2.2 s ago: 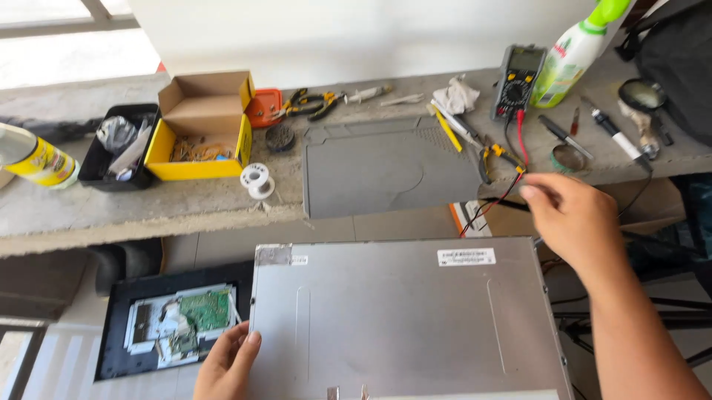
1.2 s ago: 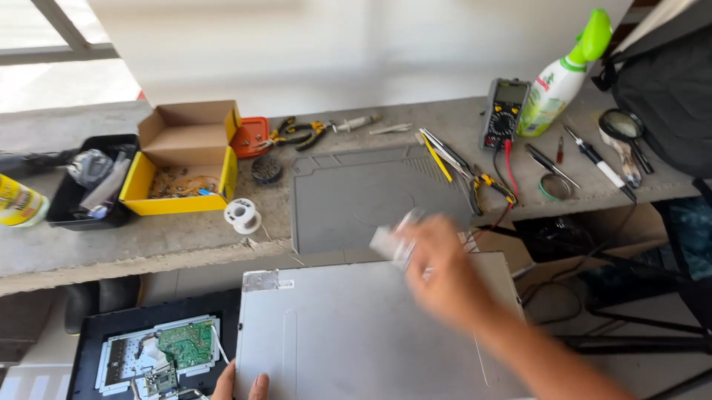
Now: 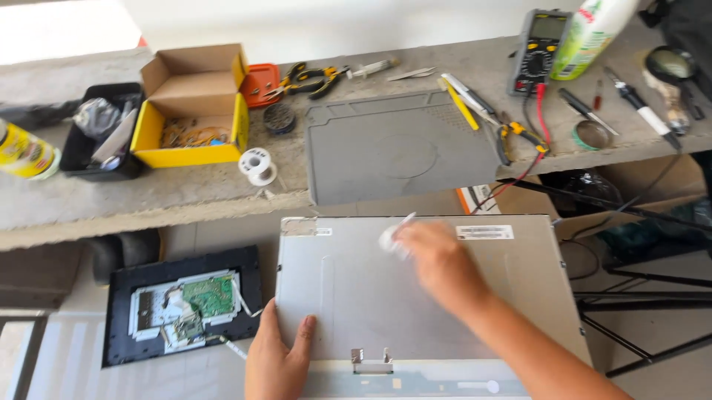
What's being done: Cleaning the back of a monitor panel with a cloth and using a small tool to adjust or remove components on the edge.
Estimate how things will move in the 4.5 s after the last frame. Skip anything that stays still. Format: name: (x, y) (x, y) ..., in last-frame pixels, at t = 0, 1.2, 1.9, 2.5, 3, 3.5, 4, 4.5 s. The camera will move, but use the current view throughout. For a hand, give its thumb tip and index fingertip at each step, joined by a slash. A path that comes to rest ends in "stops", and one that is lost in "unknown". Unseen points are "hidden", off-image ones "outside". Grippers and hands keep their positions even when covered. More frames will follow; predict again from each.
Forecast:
silver monitor panel: (421, 313) (429, 298) (428, 311) (430, 307) (421, 308) (418, 304) (421, 299) (415, 303)
white cloth: (395, 237) (306, 243) (301, 344) (328, 340) (415, 281) (413, 327) (387, 335) (432, 314)
left hand: (309, 320)/(276, 300) (236, 316)/(279, 296) (224, 314)/(290, 290) (231, 313)/(286, 293) (232, 311)/(282, 292) (236, 309)/(282, 290) (240, 307)/(283, 291) (273, 314)/(278, 296)
right hand: (424, 250)/(394, 241) (324, 249)/(313, 240) (323, 346)/(307, 347) (344, 355)/(342, 342) (427, 292)/(422, 284) (423, 343)/(419, 336) (394, 350)/(392, 341) (450, 329)/(435, 321)

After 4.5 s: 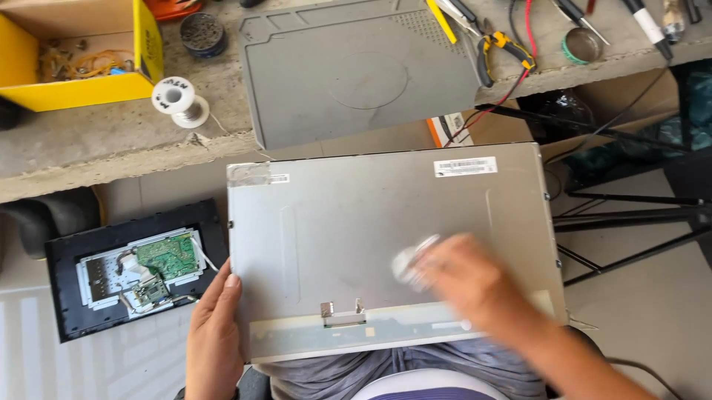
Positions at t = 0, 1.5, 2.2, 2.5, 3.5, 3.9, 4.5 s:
silver monitor panel: (392, 249) (387, 250) (400, 249) (400, 248) (399, 251) (396, 252) (375, 252)
white cloth: (412, 262) (412, 302) (364, 303) (378, 305) (361, 203) (417, 169) (483, 221)
right hand: (431, 274)/(414, 267) (421, 309)/(410, 303) (383, 307)/(372, 308) (388, 309)/(382, 309) (385, 208)/(368, 210) (428, 180)/(416, 168) (503, 237)/(486, 222)

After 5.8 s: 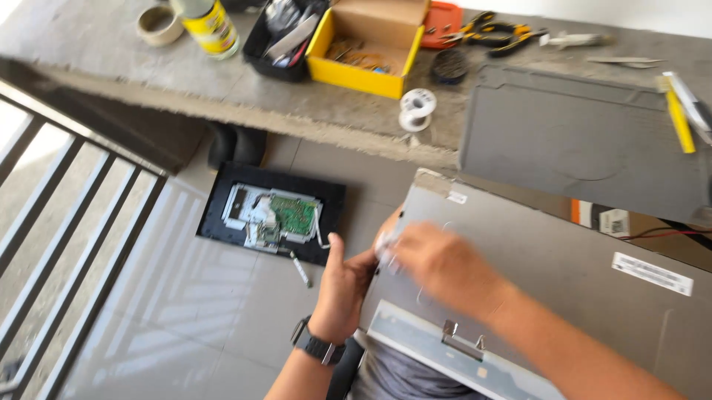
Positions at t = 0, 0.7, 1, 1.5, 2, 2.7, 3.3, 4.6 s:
silver monitor panel: (540, 311) (537, 301) (534, 297) (550, 310) (546, 312) (550, 307) (559, 316) (538, 304)
white cloth: (387, 249) (373, 284) (377, 285) (573, 334) (669, 160) (601, 145) stops
left hand: (335, 234)/(406, 248) (334, 232)/(399, 247) (333, 233)/(394, 248) (366, 243)/(396, 244) (401, 316)/(410, 286) (397, 336)/(404, 314) (427, 324)/(428, 323) (419, 319)/(423, 328)
right hand: (397, 261)/(387, 252) (383, 290)/(370, 292) (388, 298)/(377, 296) (581, 346)/(577, 345) (693, 158)/(685, 140) (556, 372)/(549, 349) (542, 382)/(540, 365) (463, 329)/(471, 329)

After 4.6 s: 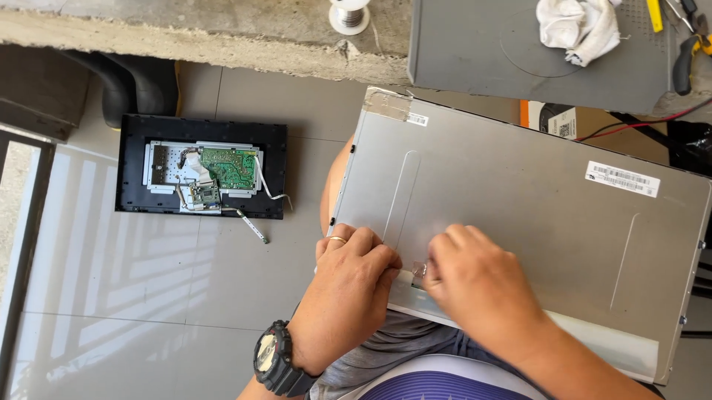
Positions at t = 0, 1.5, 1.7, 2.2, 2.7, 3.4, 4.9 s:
silver monitor panel: (514, 228) (509, 240) (511, 241) (512, 242) (516, 236) (526, 238) (532, 240)
left hand: (387, 266)/(393, 275) (375, 266)/(387, 277) (375, 267)/(385, 278) (370, 270)/(389, 278) (399, 272)/(411, 264) (408, 281)/(403, 309) (425, 272)/(422, 282)
right hand: (435, 266)/(444, 265) (426, 278)/(431, 284) (433, 273)/(436, 285) (446, 267)/(434, 276) (473, 264)/(468, 264) (504, 267)/(500, 273) unknown

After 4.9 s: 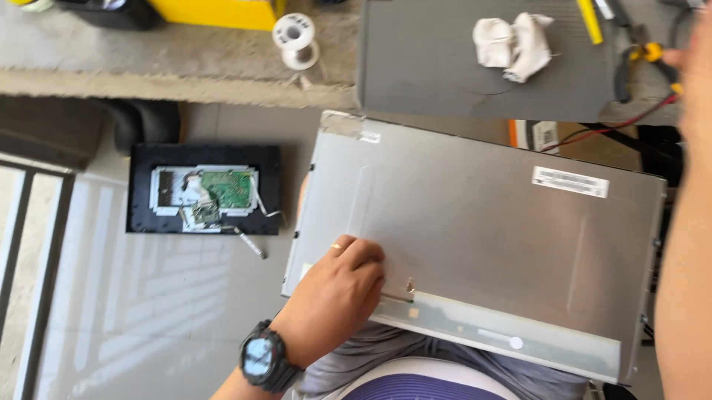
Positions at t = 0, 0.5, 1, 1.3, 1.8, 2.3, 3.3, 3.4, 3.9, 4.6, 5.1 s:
silver monitor panel: (473, 242) (470, 245) (459, 246) (462, 243) (462, 245) (460, 244) (461, 240) (461, 241) (460, 241) (459, 237) (464, 236)
metal tweezers: hidden (422, 271) (416, 268) (389, 288) (391, 287) (392, 284) (385, 283) (384, 283) (379, 281) (422, 282) (422, 294)
left hand: (377, 275)/(375, 284) (402, 292)/(401, 243) (368, 292)/(368, 278) (356, 272)/(366, 274) (358, 271)/(367, 276) (357, 270)/(366, 276) (357, 269)/(367, 275) (358, 270)/(367, 275) (358, 270)/(367, 274) (369, 273)/(365, 278) (371, 271)/(367, 276)

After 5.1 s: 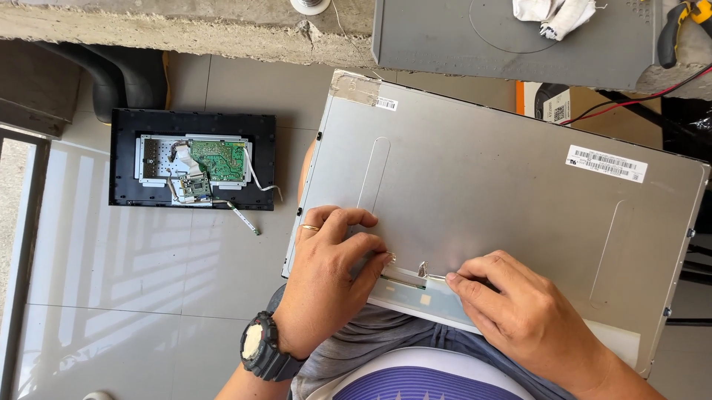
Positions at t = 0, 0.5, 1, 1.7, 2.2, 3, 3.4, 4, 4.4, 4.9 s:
silver monitor panel: (493, 216) (492, 214) (492, 215) (493, 216) (491, 216) (493, 215) (479, 217) (498, 232) (500, 234) (505, 232)
metal tweezers: (443, 278) (443, 276) (438, 276) (436, 276) (432, 274) (434, 270) (590, 266) (460, 319) (465, 296) (405, 282)
left hand: (386, 252)/(381, 257) (385, 253)/(381, 257) (386, 252)/(381, 257) (386, 253)/(382, 256) (384, 251)/(381, 255) (385, 252)/(382, 256) (364, 266)/(368, 242) (366, 269)/(362, 267) (361, 261)/(363, 270) (364, 260)/(362, 271)
right hand: (457, 282)/(457, 281) (456, 284)/(456, 282) (454, 279)/(450, 277) (451, 277)/(446, 272) (449, 275)/(439, 271) (452, 272)/(444, 272) (546, 272)/(553, 238) (471, 316)/(460, 286) (466, 300)/(459, 281) (418, 285)/(402, 270)

